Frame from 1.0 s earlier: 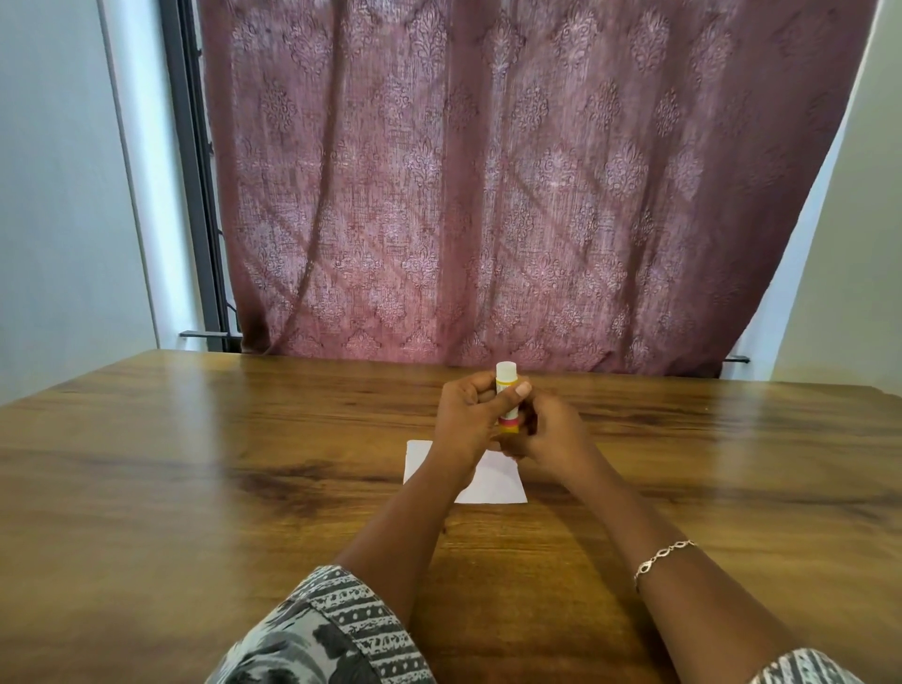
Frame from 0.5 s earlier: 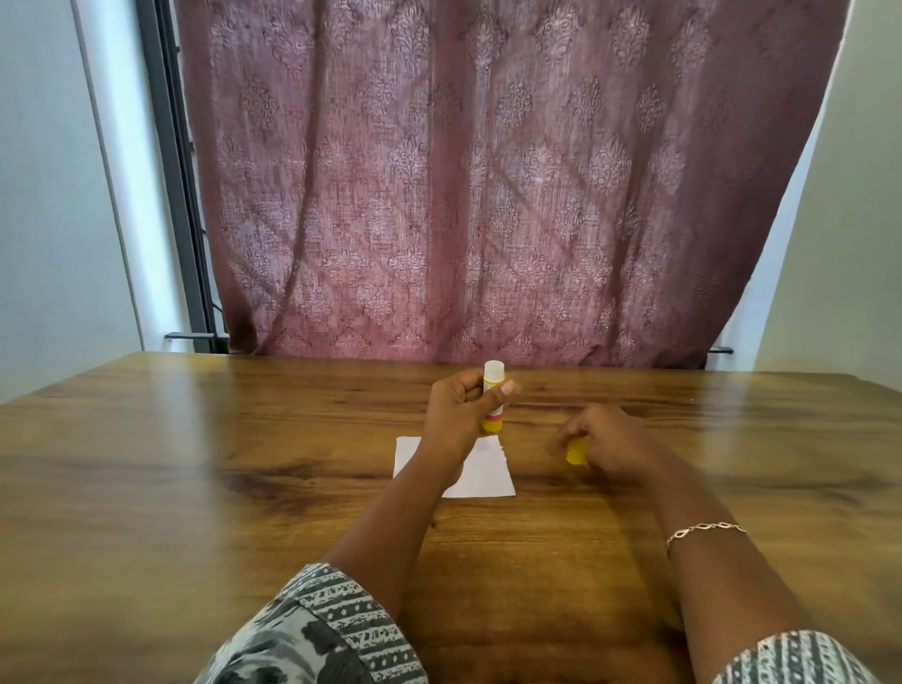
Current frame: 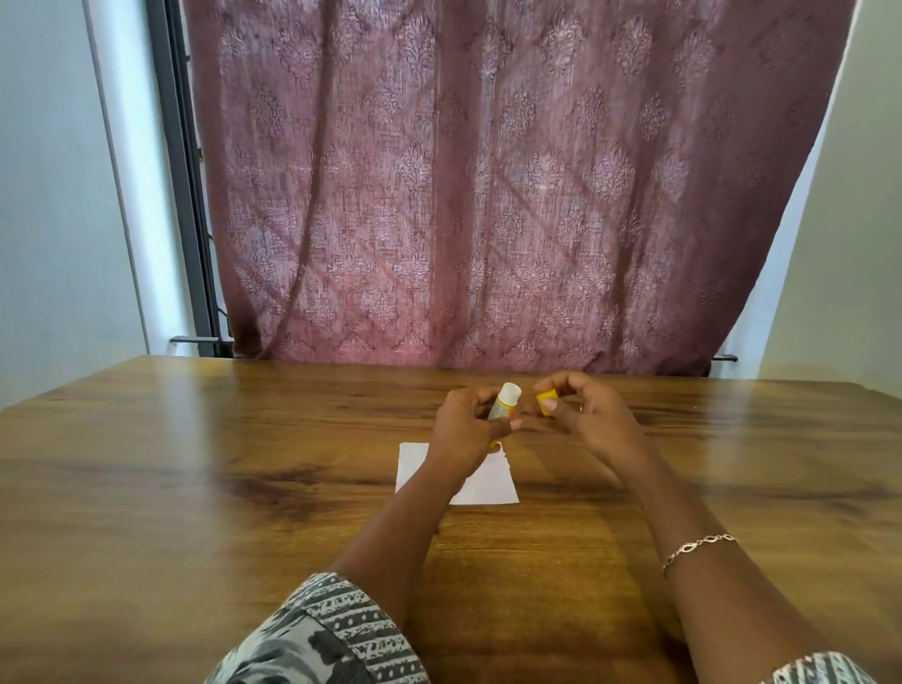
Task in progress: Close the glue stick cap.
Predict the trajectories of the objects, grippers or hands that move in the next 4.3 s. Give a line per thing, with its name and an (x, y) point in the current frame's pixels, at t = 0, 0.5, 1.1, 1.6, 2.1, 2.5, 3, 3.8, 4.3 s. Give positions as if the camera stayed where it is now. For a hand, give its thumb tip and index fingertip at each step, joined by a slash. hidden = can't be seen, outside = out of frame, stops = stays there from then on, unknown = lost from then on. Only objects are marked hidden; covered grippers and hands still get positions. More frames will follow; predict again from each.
white and yellow glue stick tube: (500, 413) (499, 416) (499, 421) (497, 427) (492, 424) (492, 416) (498, 412) (535, 415) (542, 451)
yellow glue stick cap: (547, 399) (532, 397) (529, 408) (527, 415) (518, 413) (520, 402) (529, 394) (551, 379) (547, 412)
left hand: (519, 421)/(514, 397) (518, 425)/(510, 403) (511, 423)/(517, 400) (505, 431)/(510, 413) (494, 428)/(499, 420) (506, 415)/(503, 409) (510, 416)/(510, 402) (531, 436)/(508, 400) (514, 443)/(476, 400)
right hand: (541, 400)/(532, 391) (528, 408)/(527, 386) (521, 408)/(512, 398) (510, 413)/(511, 407) (507, 409)/(510, 395) (505, 398)/(507, 388) (509, 391)/(516, 396) (524, 386)/(541, 394) (519, 423)/(539, 415)

